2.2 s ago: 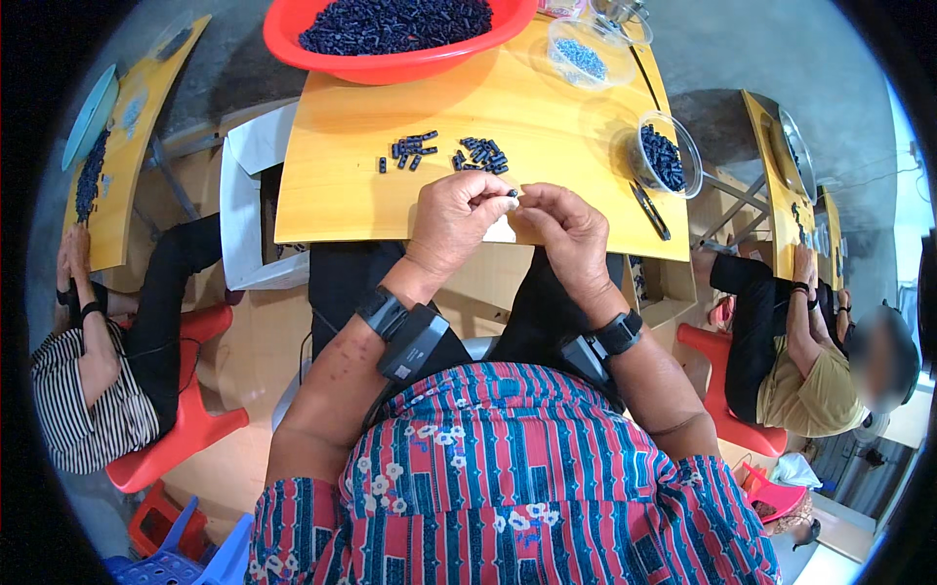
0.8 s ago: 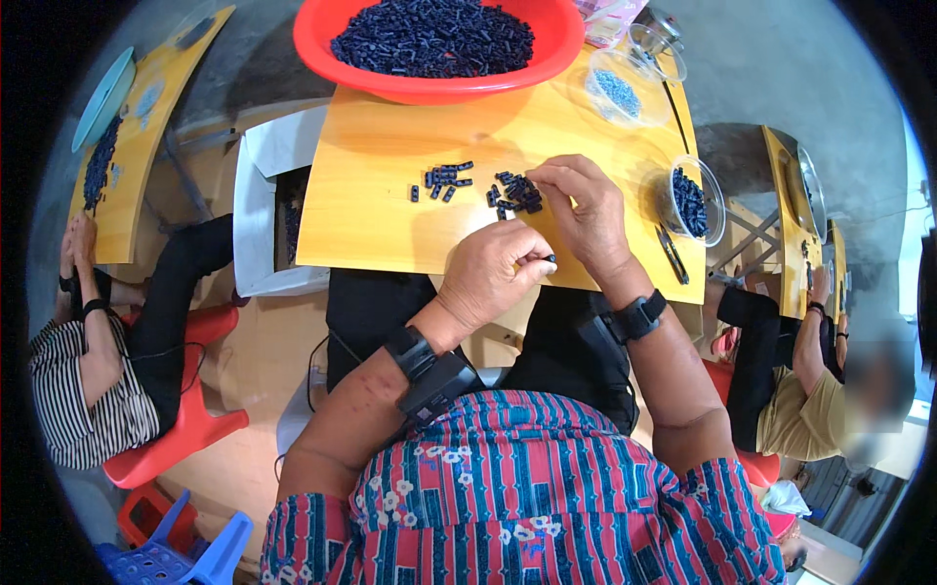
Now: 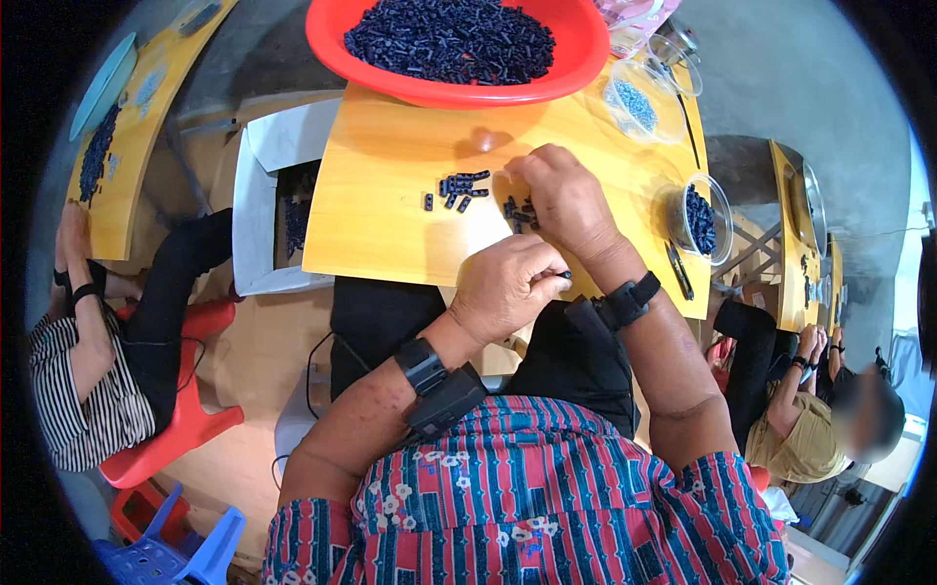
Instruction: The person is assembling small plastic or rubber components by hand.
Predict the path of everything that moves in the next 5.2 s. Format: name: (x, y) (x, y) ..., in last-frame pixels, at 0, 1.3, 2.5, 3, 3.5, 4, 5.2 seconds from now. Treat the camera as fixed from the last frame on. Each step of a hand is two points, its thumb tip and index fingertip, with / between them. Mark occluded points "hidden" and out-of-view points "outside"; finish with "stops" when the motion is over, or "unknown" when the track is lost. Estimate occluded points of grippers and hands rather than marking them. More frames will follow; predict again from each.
small dark blue plastic part: (565, 275) (554, 251) (549, 254) (551, 239) (550, 241) hidden hidden
left hand: (560, 280)/(554, 271) (544, 256)/(543, 251) (546, 258)/(539, 254) (542, 249)/(540, 246) (541, 248)/(541, 246) (547, 260)/(541, 254) (546, 287)/(545, 281)
right hand: (538, 186)/(519, 171) (565, 246)/(554, 231) (564, 250)/(553, 244) (560, 250)/(550, 228) (560, 243)/(549, 227) (558, 252)/(551, 245) (548, 283)/(566, 280)

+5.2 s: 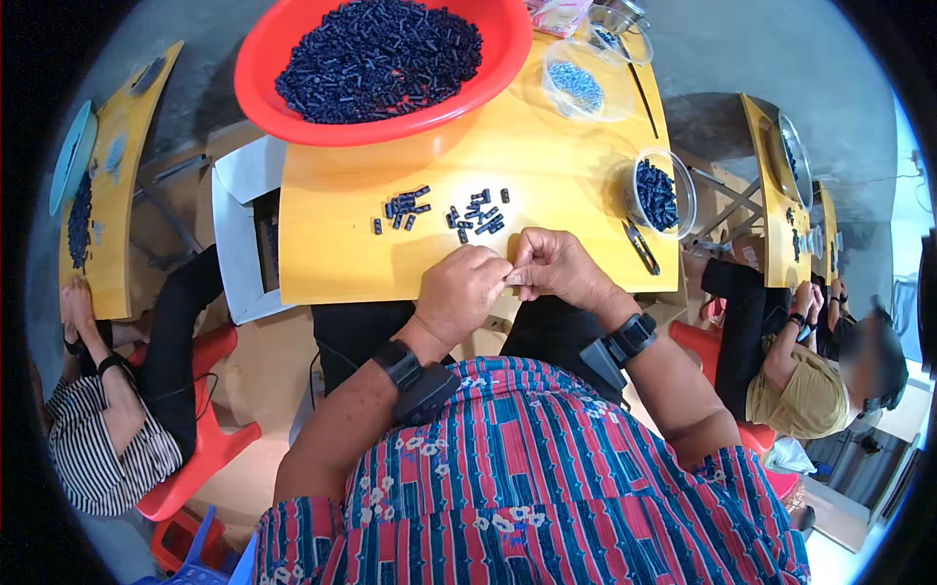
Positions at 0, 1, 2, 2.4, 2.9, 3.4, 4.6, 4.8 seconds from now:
small dark blue plastic part: hidden hidden (500, 253) (525, 241) hidden hidden hidden hidden
small dark blue plastic part: hidden hidden (501, 254) (526, 241) hidden hidden hidden hidden
left hand: (505, 280)/(503, 275) (504, 280)/(501, 278) (493, 247)/(495, 259) (491, 244)/(500, 251) (489, 261)/(499, 258) (486, 278)/(495, 273) (458, 280)/(463, 274) (460, 284)/(465, 276)
right hand: (508, 275)/(525, 270) (506, 279)/(531, 275) (503, 263)/(493, 241) (523, 256)/(522, 228) (660, 198)/(686, 177) (540, 237)/(531, 232) (556, 205)/(557, 198) (582, 175)/(581, 160)

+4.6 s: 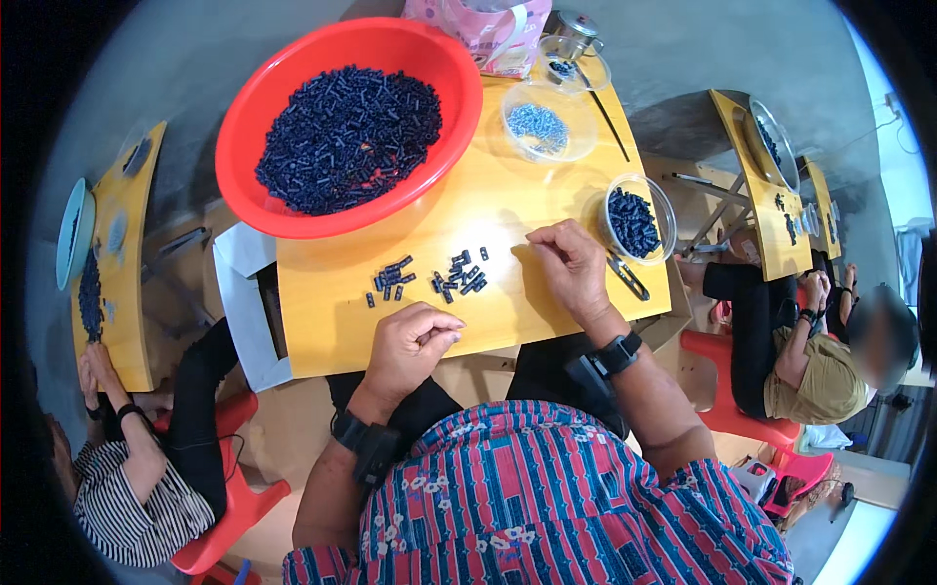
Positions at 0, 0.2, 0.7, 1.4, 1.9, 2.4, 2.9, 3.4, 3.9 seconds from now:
clear bowl of light blue pieces: (548, 123) (548, 123) (541, 109) (547, 146) (547, 149) (558, 142) (567, 132) stops
handful of tiny light blue pieces: hidden hidden hidden hidden hidden hidden (553, 135) (585, 112) (539, 209)
right hand: (534, 248)/(534, 241) (554, 215)/(551, 200) (530, 158)/(546, 121) (501, 190)/(519, 136) (503, 194)/(517, 175) (503, 173)/(532, 171) (518, 139)/(540, 150) (558, 96)/(571, 113) (514, 200)/(534, 208)

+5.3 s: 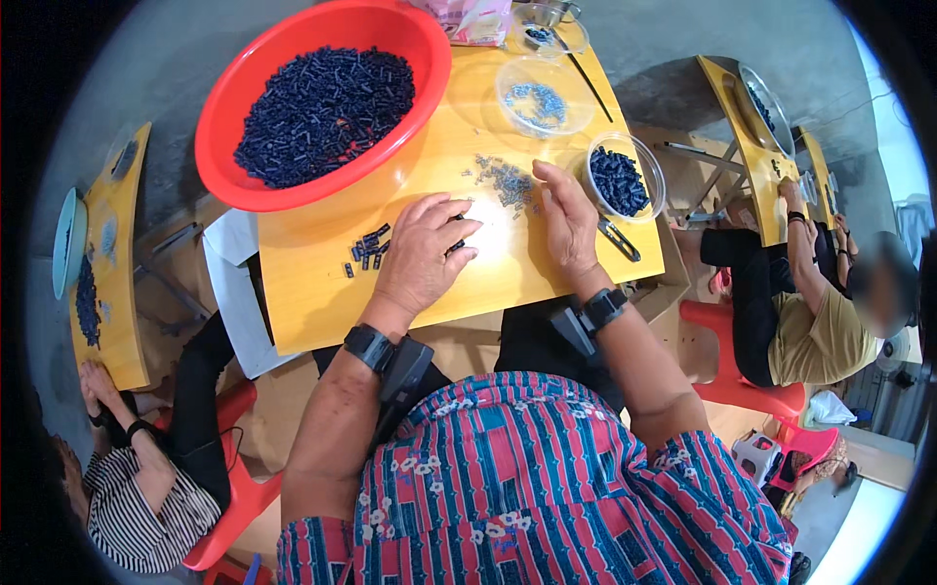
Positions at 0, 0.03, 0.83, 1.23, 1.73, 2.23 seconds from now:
left hand: (469, 254)/(476, 227) (469, 254)/(476, 226) (459, 248)/(456, 203) (426, 295)/(424, 283) stops
right hand: (546, 194)/(536, 168) (547, 197)/(538, 170) (514, 230)/(518, 225) (514, 228)/(517, 226) (476, 251)/(479, 244) (440, 267)/(433, 249)

